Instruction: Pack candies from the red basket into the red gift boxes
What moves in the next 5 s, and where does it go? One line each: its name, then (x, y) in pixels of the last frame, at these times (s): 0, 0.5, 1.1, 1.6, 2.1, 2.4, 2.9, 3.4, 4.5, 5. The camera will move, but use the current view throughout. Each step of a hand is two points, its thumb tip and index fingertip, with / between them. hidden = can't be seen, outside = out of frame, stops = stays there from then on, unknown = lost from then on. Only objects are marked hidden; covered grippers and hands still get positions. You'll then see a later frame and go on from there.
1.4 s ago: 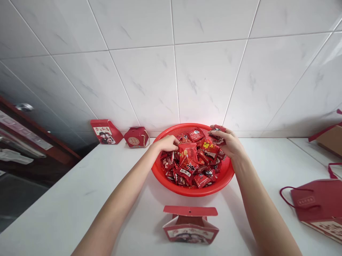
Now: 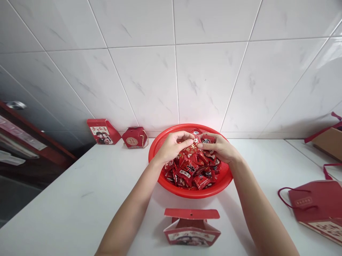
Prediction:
red floral snack packet: (193, 142) (193, 138) (187, 134) (192, 137) (191, 139) (190, 139) (190, 139) (193, 136) (203, 129) (196, 132)
bunch of small dark red candies: (207, 142) (210, 140) (208, 143) (206, 149) (204, 150) (203, 150) (202, 149) (200, 147) (188, 136) (185, 136)
left hand: (196, 140)/(195, 140) (197, 147)/(195, 134) (190, 141)/(186, 129) (197, 146)/(195, 132) (199, 148)/(200, 140) (200, 150)/(198, 137) (202, 153)/(198, 146) (206, 154)/(200, 147) (193, 139)/(189, 133) (195, 141)/(189, 130)
right hand: (196, 146)/(196, 140) (201, 138)/(203, 135) (202, 133)/(198, 134) (195, 138)/(192, 146) (193, 140)/(194, 147) (194, 136)/(193, 142) (193, 134)/(192, 140) (195, 131)/(196, 140) (203, 128)/(204, 131) (198, 129)/(196, 130)

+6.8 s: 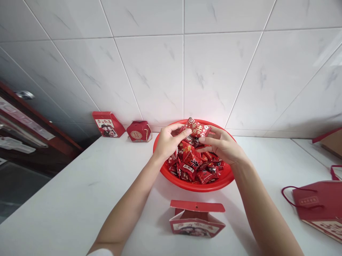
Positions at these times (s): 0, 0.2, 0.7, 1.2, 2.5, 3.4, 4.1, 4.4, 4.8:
red floral snack packet: (198, 128) (198, 128) (198, 129) (206, 127) (208, 127) (210, 126) stops
bunch of small dark red candies: (196, 140) (195, 140) (196, 140) (200, 134) (203, 134) (205, 134) (206, 134) stops
red and white wrapped lollipop: hidden hidden hidden hidden (177, 149) (182, 140) (182, 142) (178, 141) (175, 141)
left hand: (195, 129)/(192, 130) (195, 130)/(193, 129) (196, 131)/(193, 130) (175, 143)/(179, 143) (182, 146)/(180, 150) (189, 131)/(185, 136) (191, 144)/(185, 141) (184, 137)/(181, 138) (181, 138)/(177, 138)
right hand: (198, 139)/(196, 131) (198, 135)/(196, 130) (199, 136)/(197, 130) (206, 132)/(207, 129) (208, 131)/(208, 128) (210, 130)/(212, 129) stops

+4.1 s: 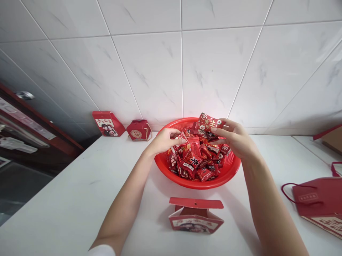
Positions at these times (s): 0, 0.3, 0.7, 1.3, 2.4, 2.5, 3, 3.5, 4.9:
bunch of small dark red candies: (205, 132) (206, 133) (207, 132) (209, 132) (210, 132) stops
red and white wrapped lollipop: (181, 140) (177, 139) (174, 140) (176, 147) hidden hidden (176, 144) stops
left hand: (190, 142)/(184, 140) (183, 136)/(181, 136) (180, 137)/(177, 137) (175, 148)/(180, 143) (180, 148)/(187, 144) (186, 151)/(193, 148) (198, 166)/(202, 169) unknown
right hand: (209, 128)/(211, 127) (210, 128)/(211, 126) (210, 127)/(212, 127) (213, 126)/(214, 126) (214, 126)/(216, 125) (214, 126)/(216, 125) stops

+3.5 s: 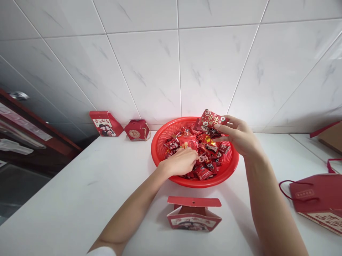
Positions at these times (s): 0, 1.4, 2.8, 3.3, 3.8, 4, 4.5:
red floral snack packet: (212, 119) (213, 119) (213, 120) (217, 117) stops
bunch of small dark red candies: (209, 131) (211, 131) (211, 131) (214, 128) stops
bright red snack packet with orange picture: (189, 143) (189, 143) (189, 143) (186, 152) (178, 160) stops
right hand: (212, 124)/(214, 123) (214, 123)/(215, 123) (214, 123)/(216, 124) (219, 121)/(219, 121) stops

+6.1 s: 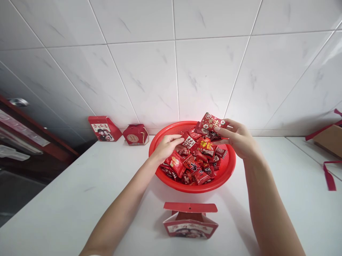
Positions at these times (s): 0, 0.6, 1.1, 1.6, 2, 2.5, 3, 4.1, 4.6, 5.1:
red floral snack packet: (212, 123) (211, 124) (205, 124) (201, 124) (201, 124) (200, 126) (218, 137) (240, 217) outside outside
bunch of small dark red candies: (210, 133) (209, 134) (202, 135) (199, 135) (199, 136) (199, 138) (213, 155) (227, 243) outside hidden
open red gift box with couple picture: (190, 221) (190, 221) (190, 221) (190, 221) (190, 221) (190, 221) (190, 221) (193, 237) outside outside
red candy with white label: (188, 142) (189, 150) (189, 142) (187, 137) (188, 140) (188, 144) (200, 162) (213, 251) hidden hidden
left hand: (189, 140)/(187, 144) (188, 147)/(189, 147) (187, 138)/(183, 140) (184, 133)/(182, 137) (192, 144)/(187, 135) (190, 144)/(189, 139) (187, 155)/(187, 146) (190, 241)/(195, 200) outside/(204, 224) outside/(204, 224)
right hand: (213, 127)/(214, 127) (212, 128)/(212, 127) (206, 130)/(206, 129) (202, 129)/(202, 127) (202, 131)/(203, 128) (201, 133)/(201, 130) (223, 147)/(219, 141) (248, 246)/(235, 213) outside outside

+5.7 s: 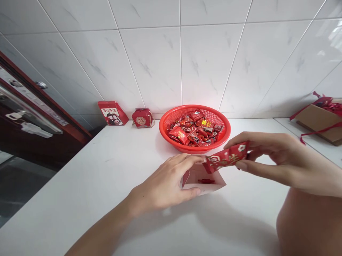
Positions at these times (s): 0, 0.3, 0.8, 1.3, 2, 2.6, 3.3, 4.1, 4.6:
red floral snack packet: (227, 157) (262, 163) (254, 155) (228, 155) (210, 166) (232, 144) (226, 136) (235, 127) (219, 146)
bunch of small dark red candies: hidden hidden hidden (238, 165) (240, 161) (242, 158) (238, 143) (244, 144) (226, 154)
open red gift box with couple picture: (203, 180) (208, 183) (211, 192) (205, 181) (205, 185) (202, 180) (202, 180) (202, 173) (206, 178)
red candy with white label: hidden hidden hidden hidden hidden (200, 161) (201, 157) (217, 138) (202, 161)
left hand: (202, 189)/(208, 161) (201, 196)/(217, 172) (209, 210)/(210, 173) (204, 190)/(212, 161) (204, 182)/(209, 176) (198, 166)/(201, 172) (198, 161)/(203, 172) (194, 158)/(200, 157) (203, 185)/(210, 157)
right hand: (233, 162)/(223, 159) (272, 169)/(256, 158) (259, 163)/(245, 150) (234, 161)/(228, 159) (218, 174)/(211, 169) (239, 149)/(224, 135) (227, 141)/(217, 146) (226, 135)/(224, 136) (212, 154)/(209, 159)

